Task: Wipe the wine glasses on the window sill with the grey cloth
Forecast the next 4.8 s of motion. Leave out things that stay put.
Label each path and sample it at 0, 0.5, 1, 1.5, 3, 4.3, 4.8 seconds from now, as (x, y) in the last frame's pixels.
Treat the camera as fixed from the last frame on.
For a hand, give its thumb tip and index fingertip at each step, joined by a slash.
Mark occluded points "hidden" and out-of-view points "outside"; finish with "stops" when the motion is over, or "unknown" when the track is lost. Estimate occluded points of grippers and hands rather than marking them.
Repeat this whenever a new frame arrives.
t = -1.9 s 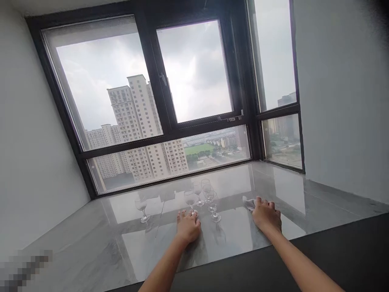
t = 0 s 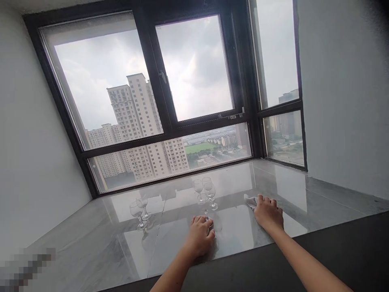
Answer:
clear wine glass: (207, 217) (132, 229) (130, 225) stops
clear wine glass: (199, 190) (199, 190) (199, 190) (199, 190) (199, 190) (166, 209) (152, 214)
clear wine glass: (211, 195) (211, 195) (211, 195) (211, 195) (157, 202) stops
left hand: (213, 231)/(214, 222) (142, 252)/(145, 240) (138, 246)/(137, 235) (209, 234)/(207, 221) (171, 216)/(165, 211) (179, 228)/(174, 220) (175, 228)/(167, 218)

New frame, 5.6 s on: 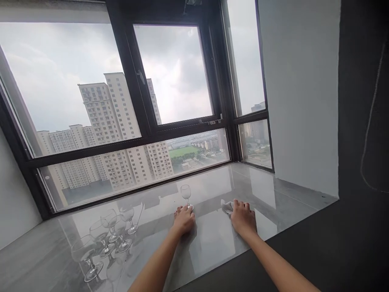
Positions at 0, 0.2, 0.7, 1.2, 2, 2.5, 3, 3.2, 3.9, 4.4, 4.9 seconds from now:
grey cloth: (227, 208) (227, 208) (227, 208) (228, 207) (187, 216) (165, 222) (168, 218) (167, 220) (161, 224) (162, 233) (156, 246)
clear wine glass: (186, 195) (181, 202) (112, 253) (144, 232) (152, 219) (156, 221) (160, 220) (162, 224) (157, 223) (133, 232) (148, 226)
left hand: (192, 214)/(193, 207) (187, 225)/(189, 216) (128, 274)/(135, 265) (149, 254)/(156, 253) (153, 241)/(159, 239) (152, 246)/(160, 243) (151, 241)/(155, 226) (153, 240)/(157, 236) (153, 237)/(154, 242) (143, 231)/(147, 233) (148, 237)/(151, 240)
right hand: (237, 209)/(235, 203) (236, 209)/(235, 203) (236, 209)/(235, 203) (237, 209)/(236, 204) (194, 216)/(202, 206) (166, 225)/(173, 212) (171, 221)/(179, 210) (171, 221)/(179, 211) (163, 225)/(171, 213) (170, 232)/(171, 218) (160, 237)/(164, 221)

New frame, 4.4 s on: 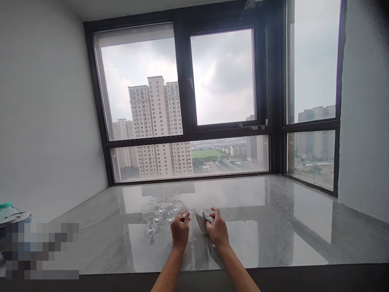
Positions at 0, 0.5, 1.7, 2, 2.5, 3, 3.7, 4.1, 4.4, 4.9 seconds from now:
grey cloth: (204, 220) (200, 228) (208, 231) (208, 230) (201, 226) (203, 224) (205, 223) (205, 223) (205, 221) (211, 218)
clear wine glass: (180, 211) (190, 210) (225, 201) (227, 198) (226, 193) stops
clear wine glass: (148, 217) (148, 217) (148, 217) (148, 217) (148, 217) (148, 217) (149, 215) (148, 214) (153, 215) (194, 217)
left hand: (188, 213)/(190, 216) (191, 219)/(192, 223) (200, 227)/(196, 220) (199, 227)/(196, 218) (196, 227)/(196, 220) (192, 229)/(196, 228) (151, 226)/(144, 219) (150, 227)/(149, 224) (154, 226)/(154, 231) (181, 228)/(186, 228)
right hand: (209, 221)/(210, 210) (202, 223)/(204, 210) (218, 191)/(231, 185) (219, 190)/(230, 185) (206, 219)/(212, 207) (210, 234)/(208, 216) (212, 230)/(212, 215) (212, 229)/(212, 215) (212, 228)/(214, 214) (216, 219)/(219, 211)

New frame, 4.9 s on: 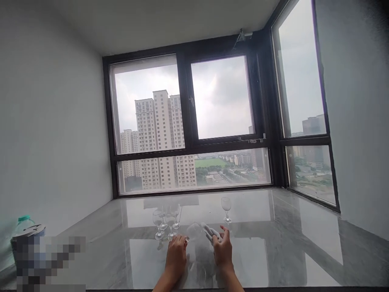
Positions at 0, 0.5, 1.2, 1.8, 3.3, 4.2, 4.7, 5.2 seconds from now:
grey cloth: (212, 234) (201, 241) (212, 240) (211, 240) (203, 254) (195, 249) (203, 238) (198, 242)
clear wine glass: (195, 233) (200, 233) (195, 235) (200, 242) (226, 214) (229, 218) stops
left hand: (182, 244)/(187, 244) (191, 243)/(196, 238) (183, 242)/(188, 237) (187, 245)/(194, 240) (191, 247)/(188, 228) (185, 243)/(184, 233) (171, 237)/(164, 230) (173, 233)/(173, 233)
right hand: (216, 235)/(219, 227) (200, 245)/(205, 225) (219, 244)/(220, 227) (212, 237)/(218, 226) (218, 212)/(234, 206) (199, 251)/(199, 229) (205, 243)/(210, 228) (205, 249)/(203, 229)

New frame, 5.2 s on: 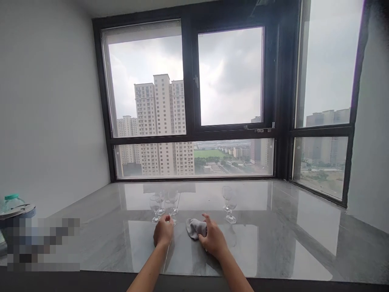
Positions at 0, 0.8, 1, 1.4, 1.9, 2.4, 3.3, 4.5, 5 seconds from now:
grey cloth: (196, 228) (196, 213) (192, 217) (198, 212) (196, 215) (198, 214) (198, 216) (189, 227) (196, 229)
clear wine glass: (170, 208) (177, 211) (184, 212) (186, 209) (187, 214) (188, 212) (190, 219) (196, 214) (226, 211)
left hand: (170, 218)/(170, 218) (177, 220)/(177, 222) (181, 220)/(181, 222) (179, 220)/(180, 221) (177, 221)/(180, 222) (179, 220)/(182, 220) (179, 223)/(184, 225) (189, 229)/(189, 218) (181, 226)/(182, 228)
right hand: (203, 234)/(202, 215) (202, 218)/(204, 205) (196, 222)/(197, 209) (201, 216)/(204, 206) (198, 220)/(200, 206) (203, 219)/(205, 206) (202, 219)/(203, 207) (191, 219)/(200, 203) (219, 209)/(237, 208)

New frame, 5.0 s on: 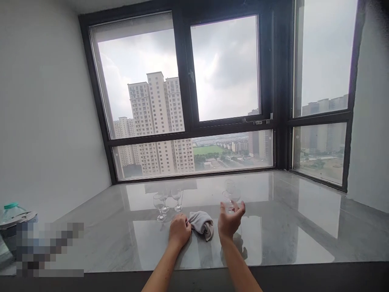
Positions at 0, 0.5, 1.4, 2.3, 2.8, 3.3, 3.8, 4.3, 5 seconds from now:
grey cloth: (202, 224) (201, 223) (195, 221) (201, 213) (201, 214) (205, 209) (208, 210) (197, 220) (201, 211)
clear wine glass: (230, 204) (236, 204) (238, 210) stops
clear wine glass: (159, 205) (159, 205) (159, 205) (165, 204) (170, 206) (193, 211) (198, 214) (194, 210) (186, 210)
left hand: (187, 222)/(188, 224) (186, 222)/(187, 224) (168, 217)/(163, 215) (175, 215)/(172, 217) (171, 216)/(170, 211) (183, 217)/(187, 211) (187, 218)/(191, 217) (187, 216)/(189, 217) (192, 217)/(190, 224)
right hand: (223, 202)/(242, 200) (234, 206)/(251, 203) (202, 219)/(201, 203) (210, 219)/(208, 204) (208, 218)/(207, 205) (209, 212)/(210, 201) (211, 213)/(212, 203) (197, 220)/(198, 206) (202, 213)/(206, 202)

